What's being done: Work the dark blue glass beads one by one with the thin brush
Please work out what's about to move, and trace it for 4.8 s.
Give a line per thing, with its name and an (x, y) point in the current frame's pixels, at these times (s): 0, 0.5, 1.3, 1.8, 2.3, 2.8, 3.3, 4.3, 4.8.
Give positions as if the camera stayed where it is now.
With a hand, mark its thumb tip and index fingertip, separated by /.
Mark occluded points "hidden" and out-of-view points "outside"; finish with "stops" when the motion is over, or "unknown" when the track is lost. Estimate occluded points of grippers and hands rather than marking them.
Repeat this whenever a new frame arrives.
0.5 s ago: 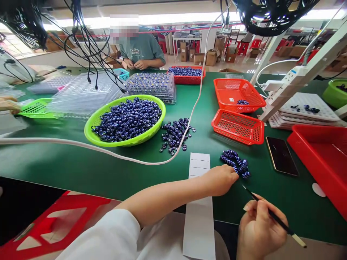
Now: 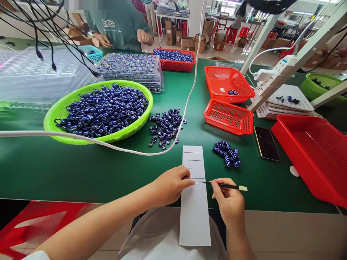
thin black brush with cream end: (226, 186) (225, 188) (223, 186) (231, 188) (241, 187) (239, 188) (237, 188) (237, 189) (232, 190)
left hand: (181, 184)/(195, 184) (184, 186)/(195, 185) (184, 186)/(194, 186) (184, 181)/(196, 180) (206, 174)/(207, 170) (204, 174)/(207, 173) (205, 177)/(207, 175) (206, 183)/(208, 174) (205, 182)/(204, 175)
right hand: (215, 183)/(216, 184) (212, 184)/(213, 185) (211, 181)/(213, 184) (220, 183)/(221, 185) (231, 180)/(233, 182) (229, 181)/(231, 182) (227, 180)/(230, 182) (227, 182)/(230, 184) (218, 184)/(220, 183)

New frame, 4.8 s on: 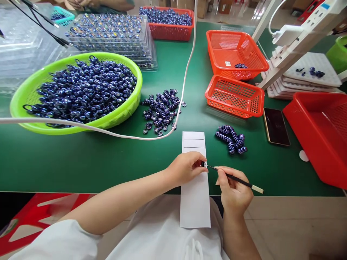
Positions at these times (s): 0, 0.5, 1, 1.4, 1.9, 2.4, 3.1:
left hand: (206, 170)/(205, 163) (205, 170)/(205, 163) (205, 170)/(205, 164) (205, 169)/(204, 164) (204, 168)/(205, 163) (204, 168)/(204, 163) (181, 136)/(185, 128)

